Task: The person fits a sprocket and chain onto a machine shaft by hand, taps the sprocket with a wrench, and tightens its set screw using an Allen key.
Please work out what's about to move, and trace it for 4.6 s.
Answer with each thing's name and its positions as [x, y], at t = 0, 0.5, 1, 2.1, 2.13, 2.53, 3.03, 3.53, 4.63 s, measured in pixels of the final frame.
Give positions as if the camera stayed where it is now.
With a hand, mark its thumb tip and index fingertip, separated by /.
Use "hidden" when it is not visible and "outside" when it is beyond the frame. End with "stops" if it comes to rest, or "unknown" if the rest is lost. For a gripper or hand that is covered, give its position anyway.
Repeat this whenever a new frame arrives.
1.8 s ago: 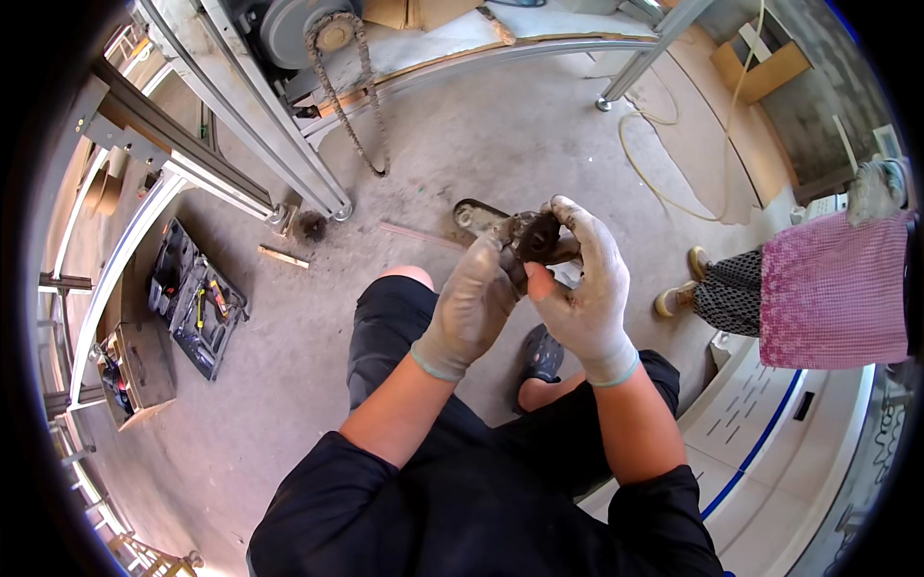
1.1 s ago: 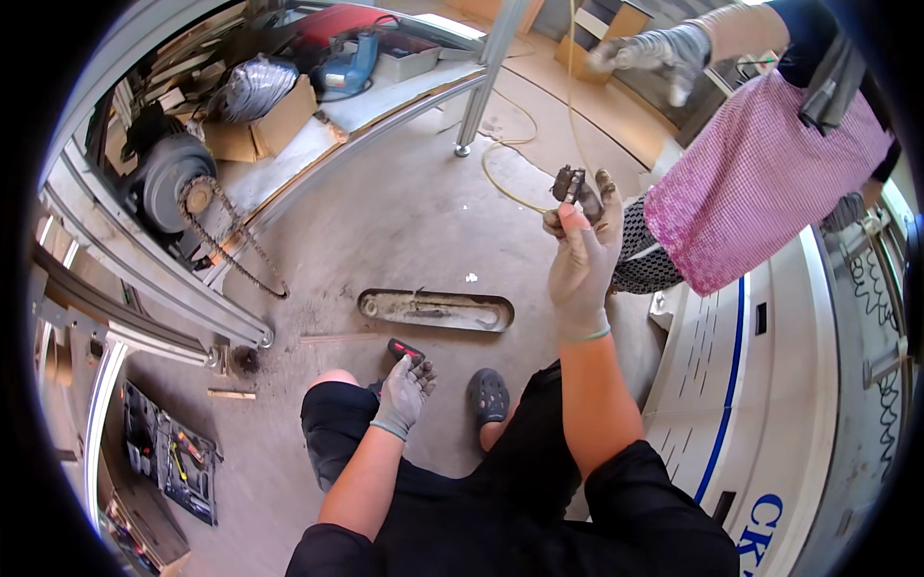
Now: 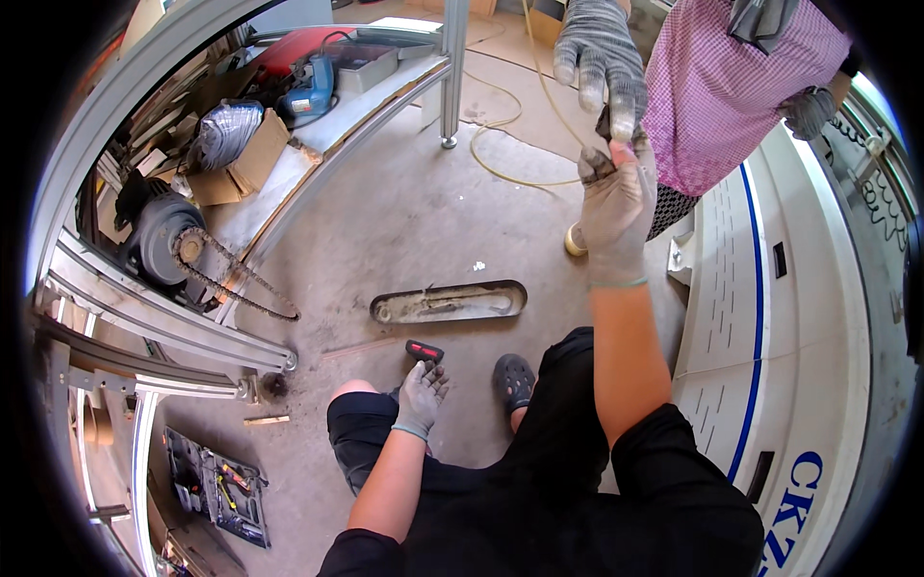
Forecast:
left hand: [418, 362]/[430, 364] [362, 337]/[377, 338] [472, 326]/[454, 331] outside outside unknown
right hand: [622, 143]/[624, 121] [568, 147]/[534, 137] [466, 298]/[462, 287] unknown

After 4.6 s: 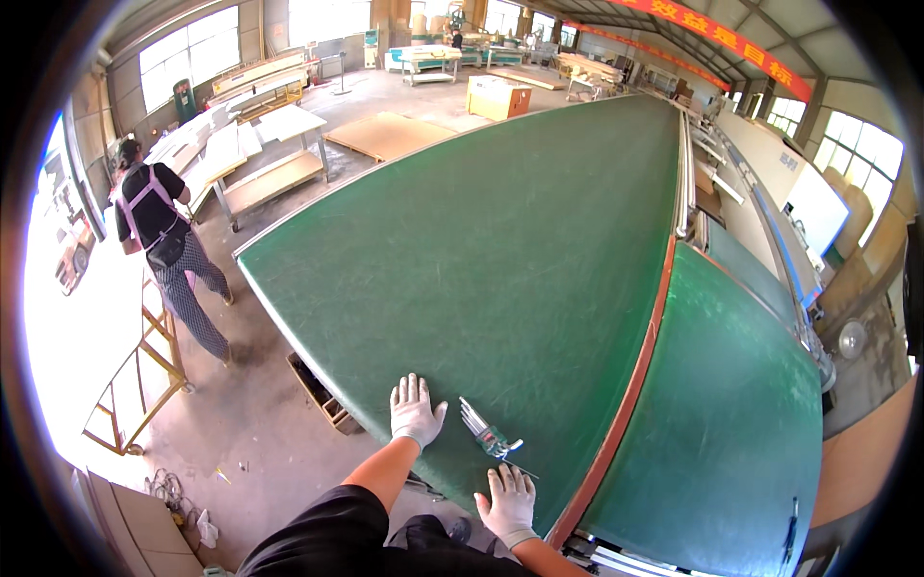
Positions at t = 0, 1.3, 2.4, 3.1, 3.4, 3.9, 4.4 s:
left hand: [442, 403]/[419, 378] [143, 545]/[130, 463] unknown
right hand: [480, 496]/[493, 473] [472, 508]/[505, 467] [484, 488]/[515, 448] [482, 491]/[516, 459] [485, 495]/[521, 458] [480, 497]/[508, 471] [471, 499]/[497, 483]

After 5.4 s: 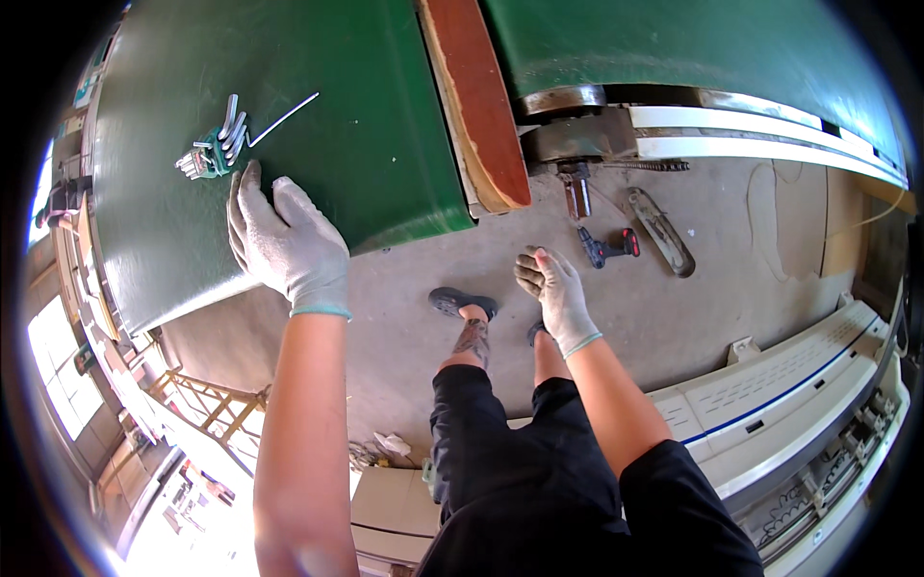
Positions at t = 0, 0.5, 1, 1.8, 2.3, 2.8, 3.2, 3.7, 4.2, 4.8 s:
left hand: [277, 181]/[253, 165] [279, 178]/[256, 162] [266, 173]/[244, 156] [312, 171]/[281, 164] [342, 151]/[307, 135] [374, 133]/[342, 112] [415, 183]/[383, 132] [260, 258]/[212, 216] unknown
right hand: [540, 250]/[529, 251] [556, 239]/[539, 246] [544, 273]/[532, 272] [562, 280]/[555, 278] [503, 194]/[490, 166] [434, 109]/[418, 71] [417, 126]/[404, 81] [409, 144]/[400, 93] [405, 154]/[401, 100] [404, 152]/[405, 98]

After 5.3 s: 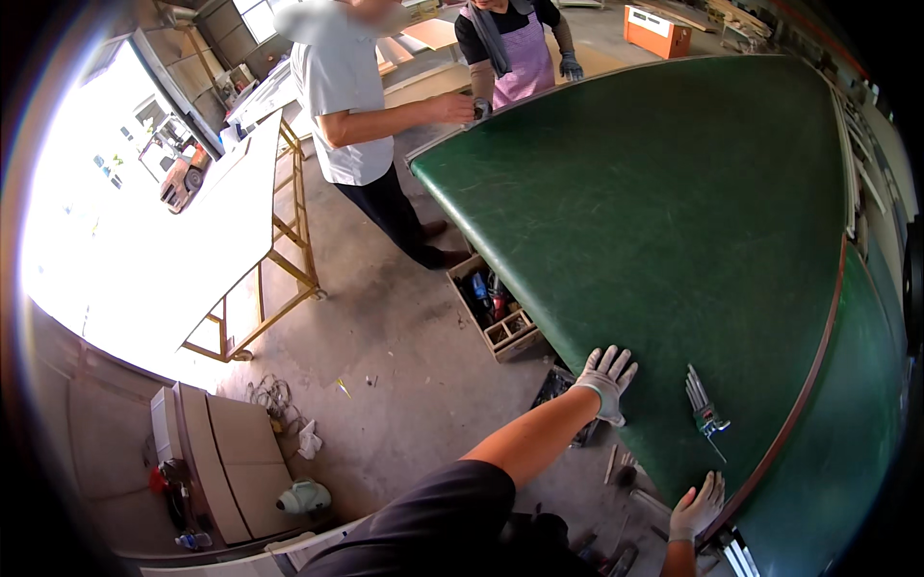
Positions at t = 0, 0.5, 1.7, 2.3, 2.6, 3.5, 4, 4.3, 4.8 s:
left hand: [621, 423]/[633, 363] [623, 421]/[633, 364] [536, 257]/[527, 233] [368, 513]/[367, 514] [386, 493]/[384, 494] [406, 487]/[403, 486] outside/[535, 576] outside [627, 558]/[627, 546]
right hand: [696, 486]/[714, 473] [697, 487]/[717, 473] [684, 463]/[705, 460] [677, 443]/[700, 439] [670, 448]/[700, 440] [595, 517]/[618, 502] outside outside outside

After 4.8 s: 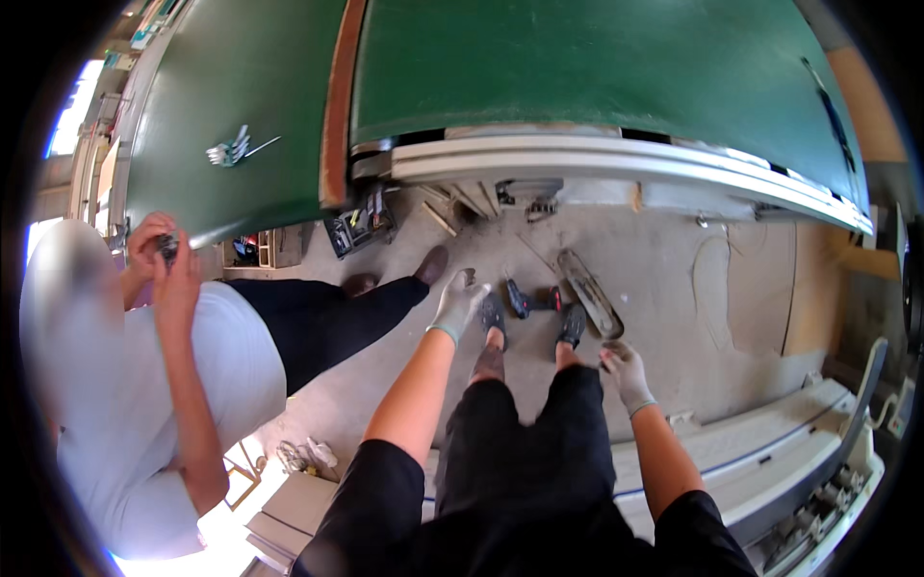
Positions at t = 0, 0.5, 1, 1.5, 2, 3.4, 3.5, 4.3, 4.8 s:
shiny steel sprocket: [167, 247] [167, 247] [167, 247] [167, 247] [167, 247] [167, 247] [167, 247] [167, 247] [466, 241]
roller chain loop: [540, 211] [540, 211] [516, 216] [496, 210] [482, 201] [449, 221] [449, 222] [429, 224] [442, 210]
left hand: [480, 281]/[471, 270] [522, 230]/[514, 215] [487, 246]/[478, 241] [459, 239]/[446, 235] [446, 257]/[439, 236] [441, 246]/[428, 235] [440, 248]/[427, 237] [435, 280]/[429, 266] [439, 278]/[430, 263]
right hand: [597, 349]/[597, 346] [555, 297]/[556, 290] [512, 285]/[516, 273] [449, 255]/[454, 242] [440, 219]/[440, 233] [517, 214]/[500, 209] [516, 215]/[499, 211] [475, 243]/[475, 238] [438, 249]/[431, 224]

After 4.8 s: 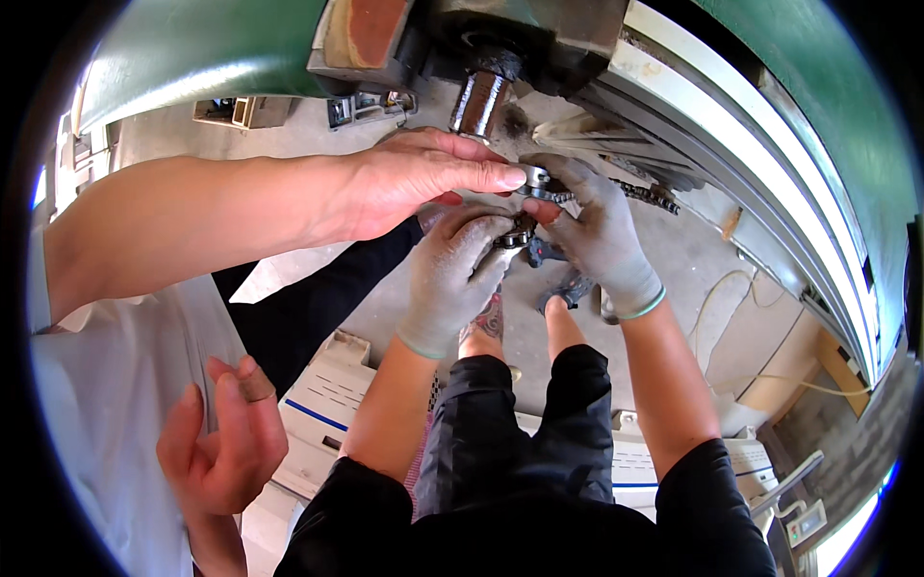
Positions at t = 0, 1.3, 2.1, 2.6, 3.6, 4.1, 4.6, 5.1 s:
shiny steel sprocket: [540, 185] [560, 191] [567, 215] [569, 223] [586, 230] [507, 213] [480, 214] [481, 238]
roller chain loop: [630, 190] [610, 189] [613, 194] [626, 192] [605, 189] [539, 227] [506, 228] [484, 261]
left hand: [508, 249]/[505, 223] [538, 227]/[533, 201] [550, 230]/[539, 210] [553, 244]/[534, 220] [553, 241]/[529, 184] [497, 222]/[517, 194] [443, 209]/[497, 182] [407, 219]/[481, 192]
right hand: [528, 206]/[534, 162] [564, 234]/[574, 168] [593, 242]/[605, 215] [591, 255]/[602, 209] [581, 259]/[597, 212] [546, 244]/[547, 179] [500, 249]/[514, 171] [498, 267]/[500, 193]

